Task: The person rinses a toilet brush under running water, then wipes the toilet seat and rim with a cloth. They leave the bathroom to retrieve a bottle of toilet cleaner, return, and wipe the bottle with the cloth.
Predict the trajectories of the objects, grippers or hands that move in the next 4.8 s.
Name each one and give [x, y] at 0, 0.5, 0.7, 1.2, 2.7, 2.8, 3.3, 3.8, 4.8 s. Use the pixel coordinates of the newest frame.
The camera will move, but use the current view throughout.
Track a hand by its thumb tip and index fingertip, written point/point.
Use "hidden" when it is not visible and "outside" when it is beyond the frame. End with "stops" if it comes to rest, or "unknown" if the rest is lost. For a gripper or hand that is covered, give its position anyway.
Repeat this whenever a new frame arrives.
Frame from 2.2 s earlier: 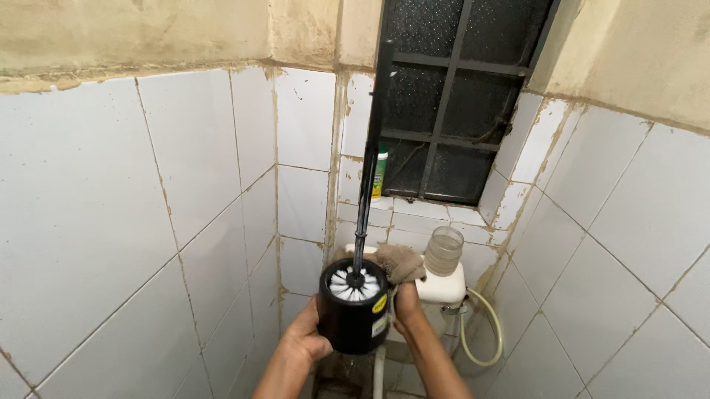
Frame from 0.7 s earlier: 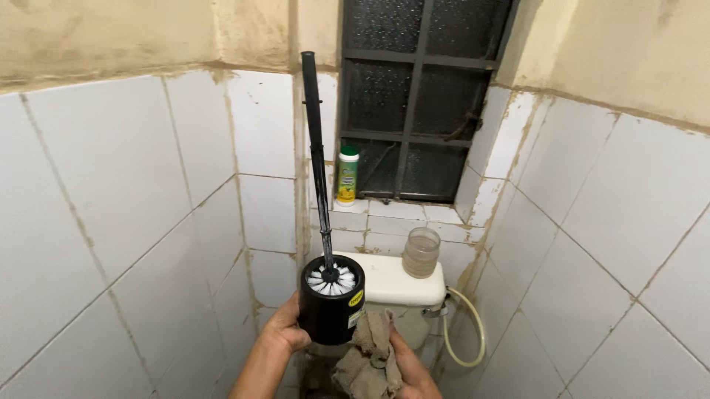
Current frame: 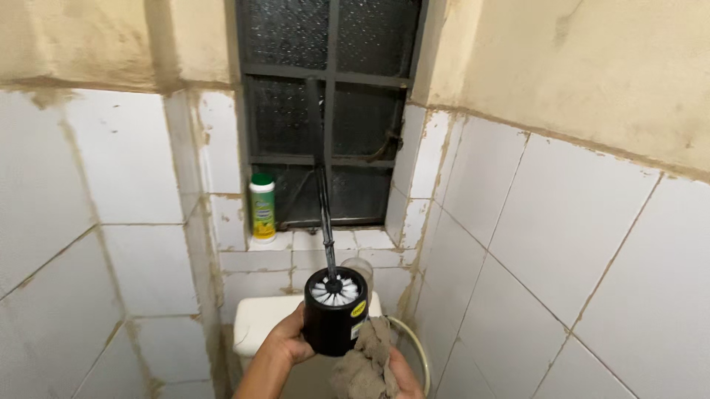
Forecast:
black toilet brush in holder: [335, 301] [374, 244] [385, 230] [381, 234] [374, 227] stops
grey-brown cloth: [364, 364] [387, 302] [403, 282] [399, 279] [399, 272] [404, 263] [426, 326] outside outside
left hand: [311, 302]/[326, 296] [349, 246]/[362, 253] [359, 237]/[366, 242] [361, 232]/[368, 240] [361, 249]/[350, 227] [358, 258]/[348, 239] [289, 301]/[282, 294] outside outside
right hand: [375, 339]/[358, 331] [404, 274]/[392, 269] [412, 254]/[399, 253] [409, 258]/[397, 258] [402, 253]/[408, 255] [408, 249]/[413, 249] [429, 321]/[429, 320] [472, 394]/[458, 385] outside

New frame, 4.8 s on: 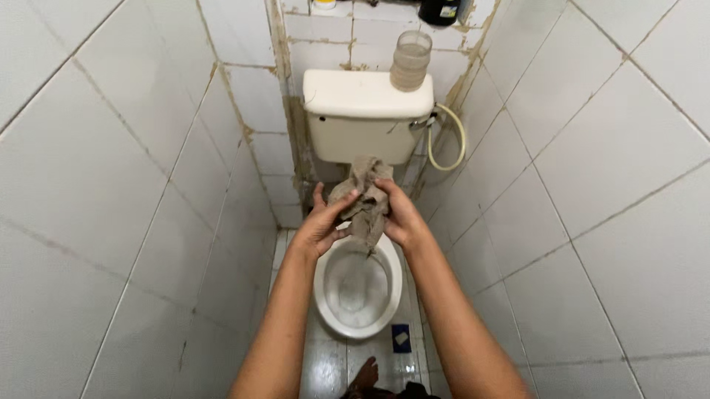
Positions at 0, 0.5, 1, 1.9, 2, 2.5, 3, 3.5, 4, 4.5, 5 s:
grey-brown cloth: [363, 199] [334, 237] [318, 299] [406, 281] [409, 272] [398, 304] [359, 337] [320, 294] [325, 237] [311, 264] [348, 344]
left hand: [352, 194]/[328, 187] [278, 236]/[295, 234] [272, 281]/[271, 278] [338, 319]/[314, 299] [336, 320]/[316, 299] [339, 335]/[326, 315] [333, 326]/[328, 309] [301, 305]/[301, 307] [318, 309]/[311, 296] [314, 310]/[312, 304] [321, 310]/[301, 293]
right hand: [378, 179]/[367, 179] [375, 212]/[354, 212] [341, 281]/[323, 285] [405, 280]/[412, 270] [409, 277]/[408, 262] [396, 300]/[397, 298] [355, 365]/[348, 337] [309, 291]/[317, 288] [319, 236]/[319, 224] [311, 274]/[308, 253] [343, 334]/[350, 337]

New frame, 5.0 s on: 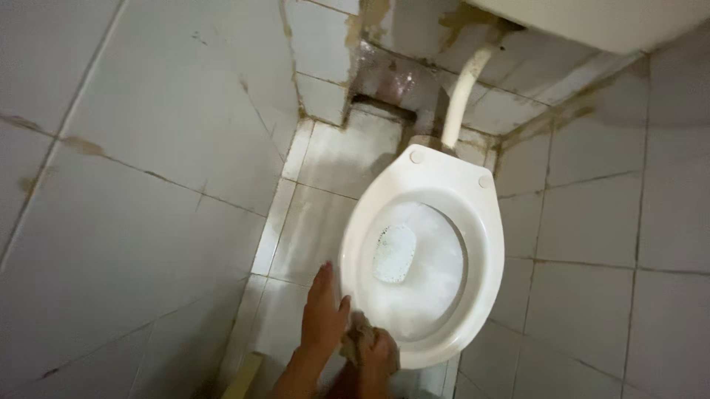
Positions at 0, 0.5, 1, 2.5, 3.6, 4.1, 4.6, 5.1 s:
grey-brown cloth: [366, 341] [425, 361] [492, 307] [386, 178] [331, 305] [383, 353] [497, 335] [462, 302]
left hand: [348, 297]/[324, 258] [357, 322]/[339, 253] [354, 325]/[345, 240] [346, 319]/[345, 241] [309, 335]/[291, 337] [285, 341]/[278, 347] [377, 298]/[362, 293] [436, 270]/[420, 243]
right hand: [363, 326]/[369, 329] [428, 372]/[439, 348] [497, 301]/[509, 287] [358, 198]/[353, 200] [318, 316]/[323, 316] [408, 341]/[390, 324] [500, 339]/[483, 329] [548, 296]/[484, 257]

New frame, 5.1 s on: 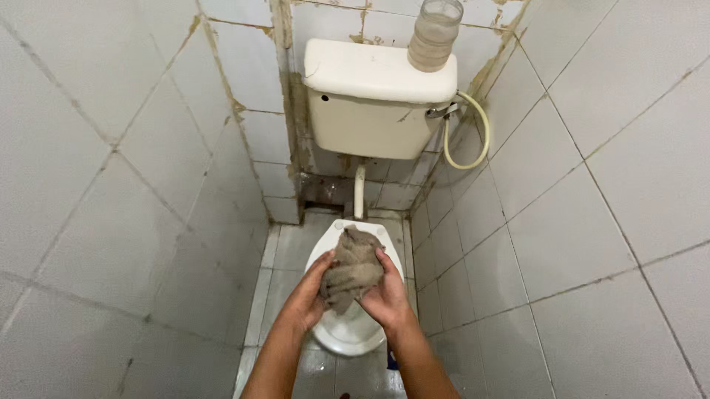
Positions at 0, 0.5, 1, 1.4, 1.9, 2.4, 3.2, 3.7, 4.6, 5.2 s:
grey-brown cloth: [352, 269] [309, 286] [288, 267] [239, 238] [119, 263] outside hidden hidden hidden hidden
left hand: [329, 253]/[332, 255] [271, 273]/[293, 269] [251, 234]/[244, 232] [200, 232]/[232, 229] [67, 266]/[113, 245] outside unknown
right hand: [379, 251]/[355, 247] [366, 266]/[319, 262] [317, 239]/[282, 239] [258, 178]/[246, 190] [185, 182]/[186, 195] unknown

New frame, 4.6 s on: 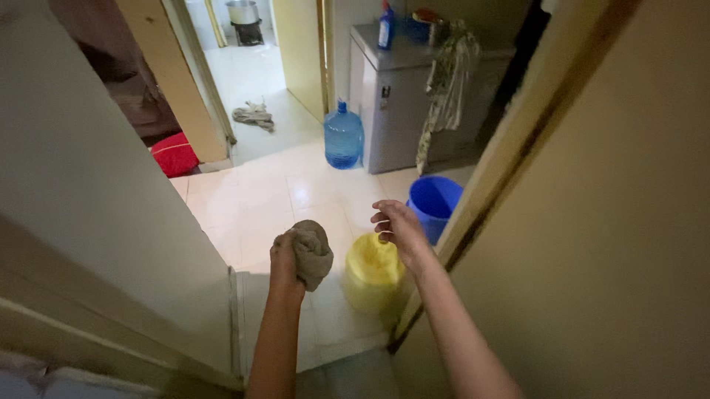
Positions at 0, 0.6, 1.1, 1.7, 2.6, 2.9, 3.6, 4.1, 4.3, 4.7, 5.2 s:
grey-brown cloth: [309, 254] [303, 230] [279, 193] [277, 168] [330, 120] [342, 117] [370, 96] [384, 85] [383, 83] [380, 91] [387, 88]
blue toilet cleaner bottle with red cap: [386, 28] [386, 28] [386, 28] [386, 28] [386, 28] [386, 28] [386, 28] [386, 28] [386, 28] [432, 2] outside
left hand: [292, 231]/[293, 233] [287, 206]/[292, 210] [262, 173]/[270, 176] [281, 157]/[275, 158] [330, 112]/[329, 111] [344, 106]/[342, 105] [371, 88]/[370, 88] [387, 77]/[387, 79] [386, 75]/[385, 77] [382, 81]/[381, 84] [394, 88]/[392, 84]
right hand: [382, 207]/[376, 209] [376, 199]/[370, 201] [359, 170]/[354, 172] [349, 147]/[344, 150] [400, 116]/[395, 118] [412, 116]/[408, 119] [429, 100]/[428, 103] [434, 103]/[450, 113] [432, 96]/[462, 107] [435, 98]/[463, 104] [466, 99]/[477, 112]

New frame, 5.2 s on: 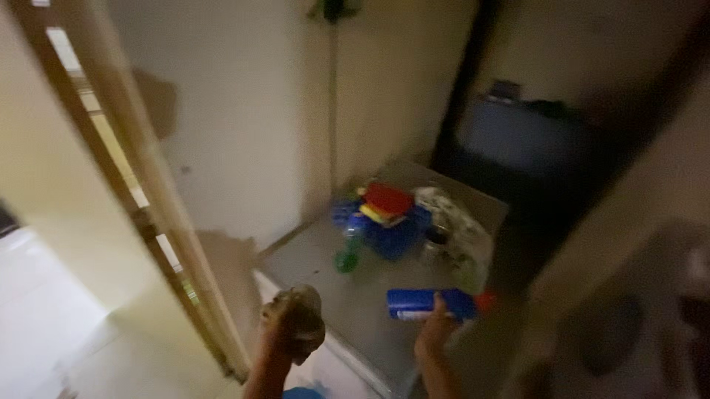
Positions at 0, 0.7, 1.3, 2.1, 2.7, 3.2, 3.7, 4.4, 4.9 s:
grey-brown cloth: [297, 320] outside outside hidden hidden hidden hidden hidden hidden
blue toilet cleaner bottle with red cap: [433, 305] outside hidden hidden hidden hidden hidden hidden hidden
left hand: [312, 320]/[305, 307] outside outside unknown
right hand: [433, 298]/[449, 304] outside unknown

